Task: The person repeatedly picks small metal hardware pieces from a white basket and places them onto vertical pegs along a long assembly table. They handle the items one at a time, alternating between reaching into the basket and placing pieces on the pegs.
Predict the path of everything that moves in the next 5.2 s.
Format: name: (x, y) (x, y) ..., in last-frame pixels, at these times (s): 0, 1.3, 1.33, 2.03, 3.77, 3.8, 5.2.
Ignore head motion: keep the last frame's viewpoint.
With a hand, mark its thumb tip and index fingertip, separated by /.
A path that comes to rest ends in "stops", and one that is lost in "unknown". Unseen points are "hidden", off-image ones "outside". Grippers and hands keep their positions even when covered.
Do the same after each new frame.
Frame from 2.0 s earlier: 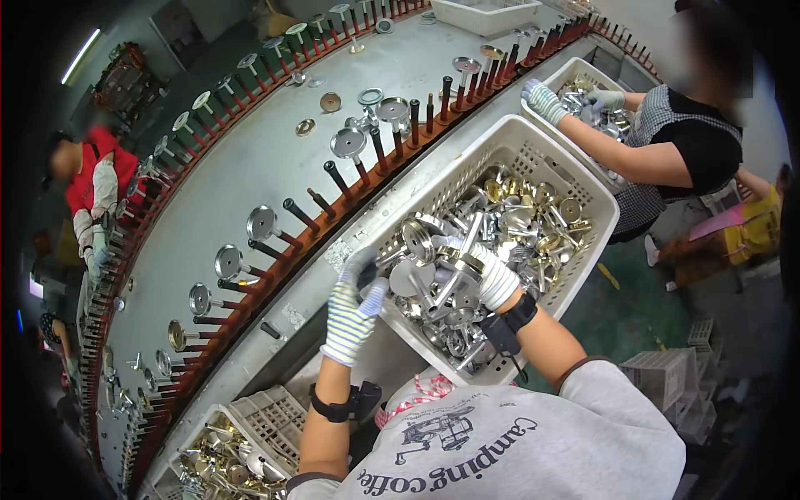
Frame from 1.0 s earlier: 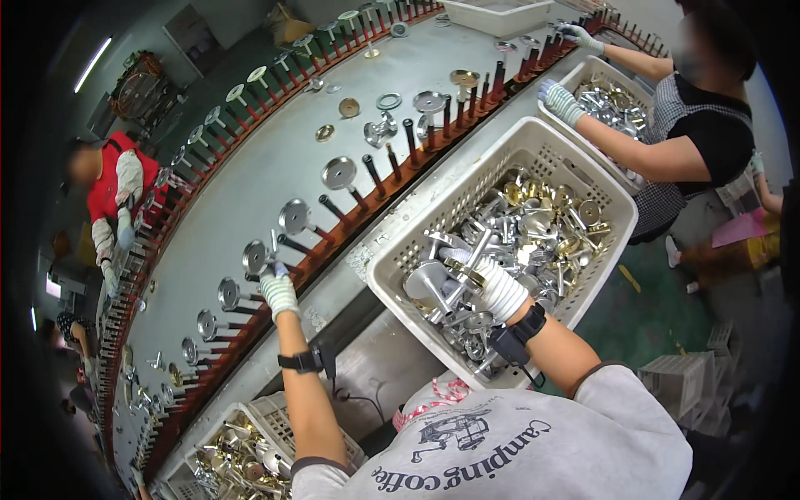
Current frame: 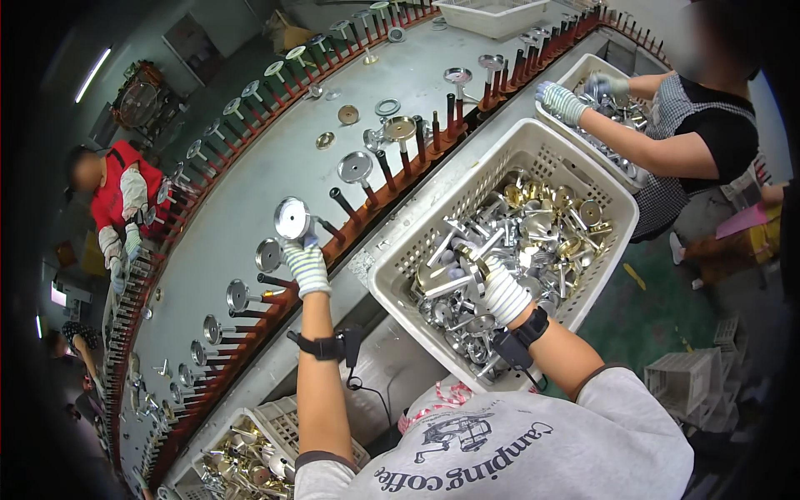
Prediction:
silver disc with stem: (292, 219) (237, 295) (237, 295) (237, 295) hidden hidden hidden
bunch of stemmed metal discs: (459, 267) (453, 257) (453, 258) (451, 236) hidden hidden hidden
silver disc with stem: hidden (319, 189) (314, 186) (216, 316) (216, 316) (216, 316) hidden
left hand: (309, 226)/(304, 222) (352, 198)/(347, 187) (348, 191)/(342, 182) (473, 270)/(467, 239) (430, 272)/(418, 245) (426, 275)/(415, 246) (370, 297)/(374, 280)
right hand: (468, 251)/(453, 242) (469, 243)/(457, 234) (469, 243)/(457, 234) (458, 239)/(452, 227) (443, 253)/(433, 241) (440, 256)/(430, 241) (494, 353)/(455, 335)

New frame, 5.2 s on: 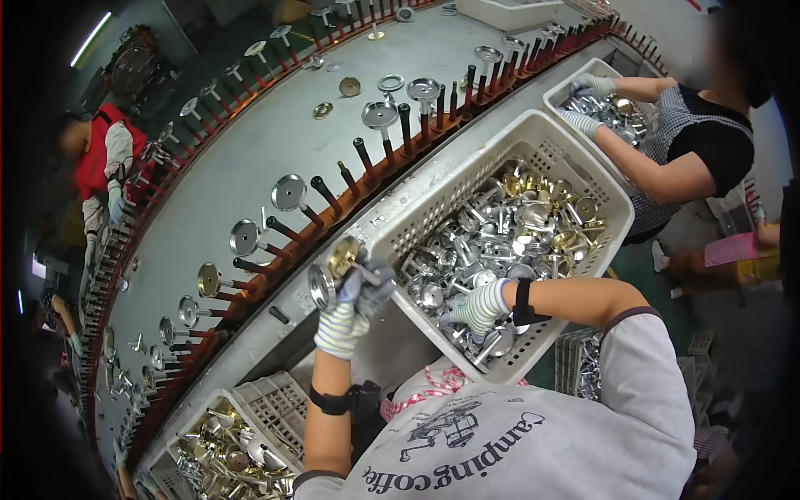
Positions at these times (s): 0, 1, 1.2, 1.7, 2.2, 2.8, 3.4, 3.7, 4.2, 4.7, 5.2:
brass disc with stem: (342, 256) (250, 225) (244, 233) (244, 233) (244, 233) (244, 233) hidden hidden hidden hidden hidden
silver disc with stem: (321, 287) (254, 257) (276, 273) (310, 152) (278, 183) (208, 257) (208, 257) (208, 257) (208, 257) hidden hidden
bunch of silver stemmed discs: hidden (454, 211) (447, 217) (440, 220) (434, 216) (431, 238) hidden hidden hidden hidden hidden
silver disc with stem: hidden hidden hidden hidden hidden (411, 208) (407, 245) (393, 229) (252, 204) (219, 252) (217, 303)
silver disc with stem: hidden hidden hidden hidden hidden hidden (468, 217) (452, 203) (266, 163) (218, 250) (218, 250)
left hand: (359, 272)/(362, 254) (267, 241)/(252, 242) (299, 241)/(290, 233) (325, 158)/(318, 152) (300, 192)/(293, 192) (398, 234)/(394, 199) (400, 254)/(395, 230) (393, 239)/(384, 217) (283, 218)/(264, 193) (253, 246)/(232, 228) (238, 271)/(232, 271)
right hand: (483, 339)/(442, 319) (476, 207)/(442, 188) (464, 214)/(439, 194) (456, 226)/(432, 195) (452, 227)/(432, 187) (444, 211)/(411, 209) (405, 259)/(404, 237) (409, 266)/(406, 243) (415, 256)/(410, 232) (416, 260)/(408, 237) (413, 262)/(411, 242)

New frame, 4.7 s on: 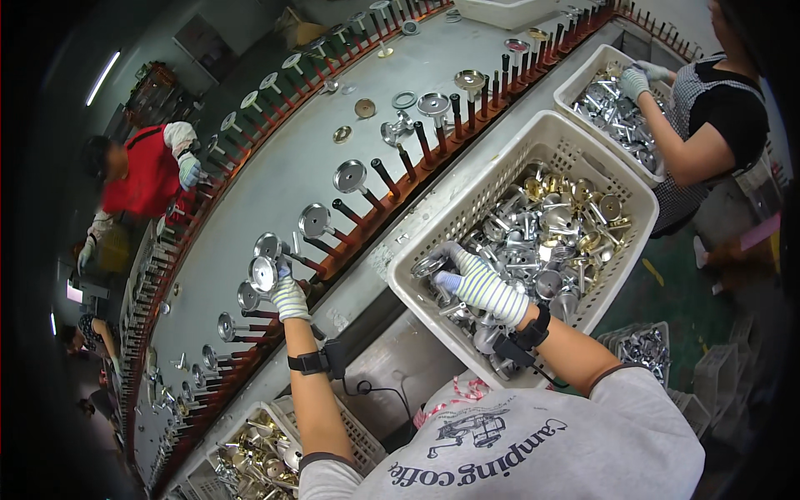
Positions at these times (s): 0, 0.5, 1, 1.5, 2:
silver disc with stem: (262, 274) (261, 319) (313, 213) (338, 186) (338, 186)
silver disc with stem: (430, 265) (432, 266) (437, 261) (431, 245) (431, 274)
left hand: (295, 267)/(273, 251) (281, 290)/(275, 290) (335, 212)/(326, 210) (424, 269)/(412, 246) (454, 288)/(454, 268)
right hand: (441, 277)/(434, 256) (439, 279)/(437, 260) (447, 273)/(441, 255) (445, 253)/(438, 237) (439, 229)/(429, 213)

